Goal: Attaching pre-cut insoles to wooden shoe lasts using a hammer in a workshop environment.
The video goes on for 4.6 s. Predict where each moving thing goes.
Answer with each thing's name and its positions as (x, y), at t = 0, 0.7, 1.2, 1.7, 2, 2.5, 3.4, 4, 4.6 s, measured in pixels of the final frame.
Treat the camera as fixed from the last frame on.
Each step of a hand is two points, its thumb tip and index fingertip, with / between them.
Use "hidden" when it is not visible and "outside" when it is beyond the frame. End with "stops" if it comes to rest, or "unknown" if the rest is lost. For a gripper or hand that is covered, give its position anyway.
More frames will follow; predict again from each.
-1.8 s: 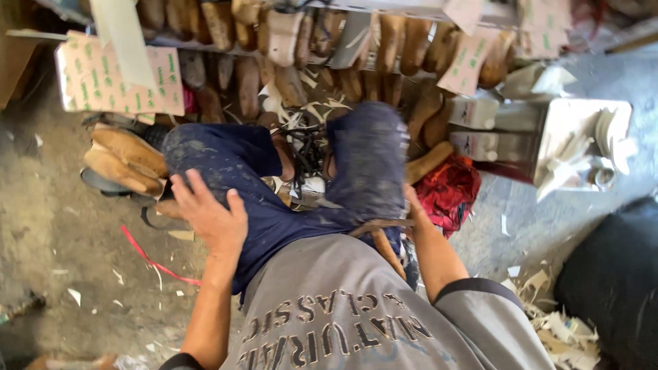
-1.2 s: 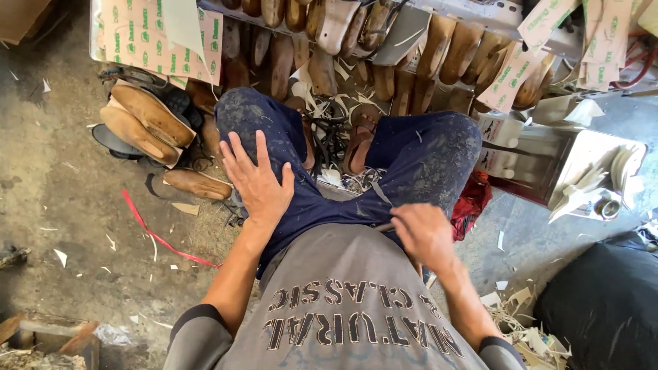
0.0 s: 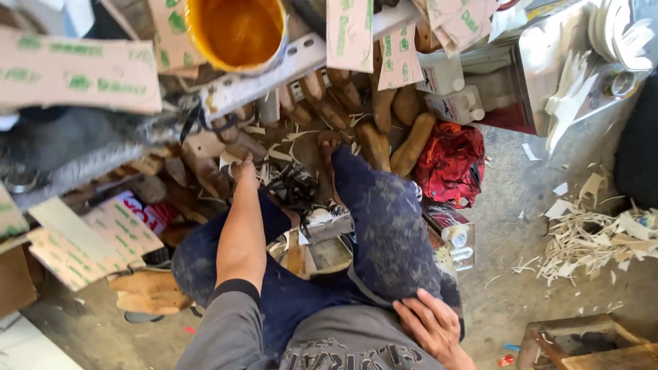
wooden shoe last with dark stripe: (247, 147) (249, 152) (279, 252) (279, 291) (274, 302) (285, 290) (283, 278) (270, 281) (280, 281)
pink pre-cut insole board: (77, 72) (77, 72) (77, 72) (77, 72) (77, 72) (77, 72) (63, 98) outside outside
left hand: (249, 155)/(234, 163) (255, 153)/(251, 162) (273, 300)/(297, 276) (269, 326)/(257, 285) (227, 350)/(251, 311) (223, 330)/(205, 313) (203, 320)/(195, 304) outside outside
right hand: (402, 319)/(396, 303) (396, 312)/(379, 300) (377, 315)/(373, 309) outside/(317, 326) outside/(309, 328) (323, 317)/(304, 297) (172, 95)/(86, 27) (271, 369)/(222, 331) outside/(282, 356)

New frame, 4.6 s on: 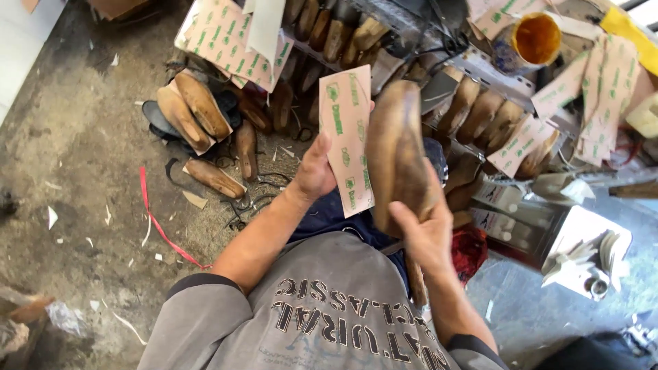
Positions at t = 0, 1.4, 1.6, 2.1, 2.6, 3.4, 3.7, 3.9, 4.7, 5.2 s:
wooden shoe last with dark stripe: (399, 156) (349, 150) (349, 166) (371, 184) (389, 158) (384, 157) (386, 157) (384, 157) (390, 157) (396, 156)
pink pre-cut insole board: (347, 139) (335, 136) (332, 137) (364, 166) (376, 150) (355, 166) (356, 168) (358, 168) (370, 163) (383, 162)
left hand: (330, 127)/(358, 103) (342, 127)/(373, 114) (336, 160)/(384, 125) (372, 187)/(403, 145) (402, 176)/(407, 146) (393, 154)/(434, 152) (391, 154)/(434, 154) (389, 157)/(433, 156) (397, 154)/(438, 155) (406, 155)/(444, 153)
right hand: (397, 202)/(433, 158) (394, 239)/(388, 189) (352, 259)/(385, 201) (378, 264)/(396, 209) (412, 224)/(401, 190) outside outside outside outside (494, 169)/(490, 166)

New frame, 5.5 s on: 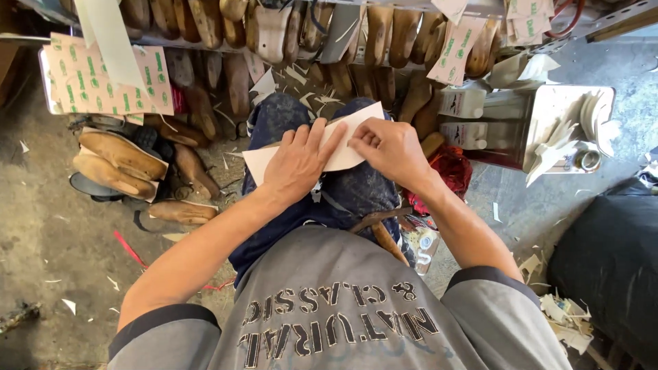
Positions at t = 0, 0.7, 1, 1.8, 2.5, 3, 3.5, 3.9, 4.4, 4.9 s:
wooden shoe last with dark stripe: (311, 147) (308, 148) (306, 147) (311, 149) (315, 149) (317, 153) (339, 137) (329, 135) stops
pink pre-cut insole board: (314, 145) (311, 149) (309, 148) (313, 150) (318, 151) (320, 151) (343, 146) (331, 145) stops
wooden-handled hammer: (383, 236) (383, 236) (383, 236) (377, 228) (414, 171) (375, 225) (385, 221) stops
left hand: (318, 148)/(345, 123) (315, 151)/(341, 127) (316, 150)/(349, 131) (320, 153)/(352, 137) (324, 154)/(355, 138) (327, 154)/(355, 138) (312, 164)/(297, 122) (292, 154)/(289, 142) stops
right hand: (354, 141)/(355, 137) (358, 140)/(358, 142) (366, 133)/(366, 137) (370, 244)/(385, 241) (389, 170)/(391, 159) (380, 217)/(391, 223) outside outside outside (437, 93)/(431, 82)

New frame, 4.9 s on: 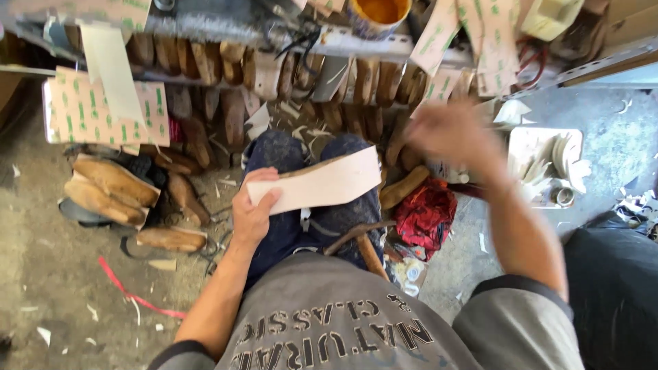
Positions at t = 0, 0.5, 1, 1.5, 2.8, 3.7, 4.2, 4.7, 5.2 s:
wooden shoe last with dark stripe: (314, 177) (312, 184) (310, 186) (307, 187) (306, 186) (289, 172) (144, 251) (177, 235) (173, 236)
pink pre-cut insole board: (316, 184) (315, 191) (311, 193) (309, 194) (307, 191) (284, 173) (150, 253) (175, 240) (171, 240)
wooden-handled hammer: (368, 252) (368, 252) (368, 252) (368, 252) (328, 205) (372, 247) (391, 247) (403, 275) (371, 272)
left hand: (278, 187)/(276, 178) (279, 195)/(278, 184) (276, 197)/(274, 186) (270, 195)/(276, 186) (259, 190)/(272, 183) (285, 183)/(301, 173) (170, 252)/(150, 257) (188, 245)/(180, 253) (198, 225)/(176, 221)
right hand: (411, 138)/(407, 127) (344, 191)/(344, 189) (336, 201)/(338, 201) (289, 201)/(291, 205) (307, 222)/(305, 213) (362, 263)/(359, 267) (376, 262)/(376, 264) (392, 280)/(389, 287) (375, 256)/(396, 258)

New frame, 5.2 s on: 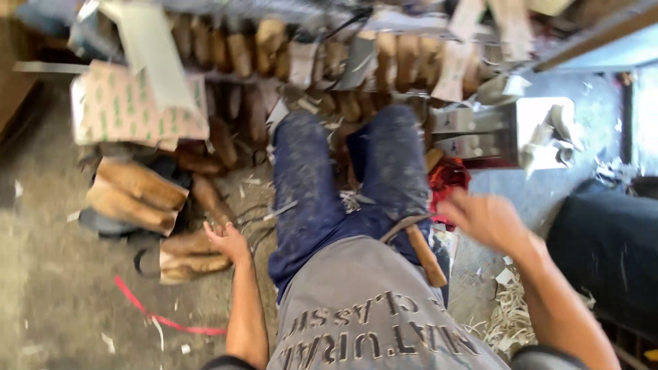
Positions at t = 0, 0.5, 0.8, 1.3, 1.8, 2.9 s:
brown wooden shoe last: hidden (397, 163) (397, 163) (397, 163) (390, 151) (406, 142)
left hand: (230, 225)/(206, 223) (306, 177)/(288, 158) (303, 167)/(274, 146) (304, 160)/(271, 143) (303, 161)/(267, 147) (373, 165)/(353, 132)
right hand: (440, 207)/(454, 211) (435, 43)/(436, 43) (454, 115)/(452, 120) (401, 161)/(402, 163) (373, 140)/(371, 141) (441, 171)/(439, 163)

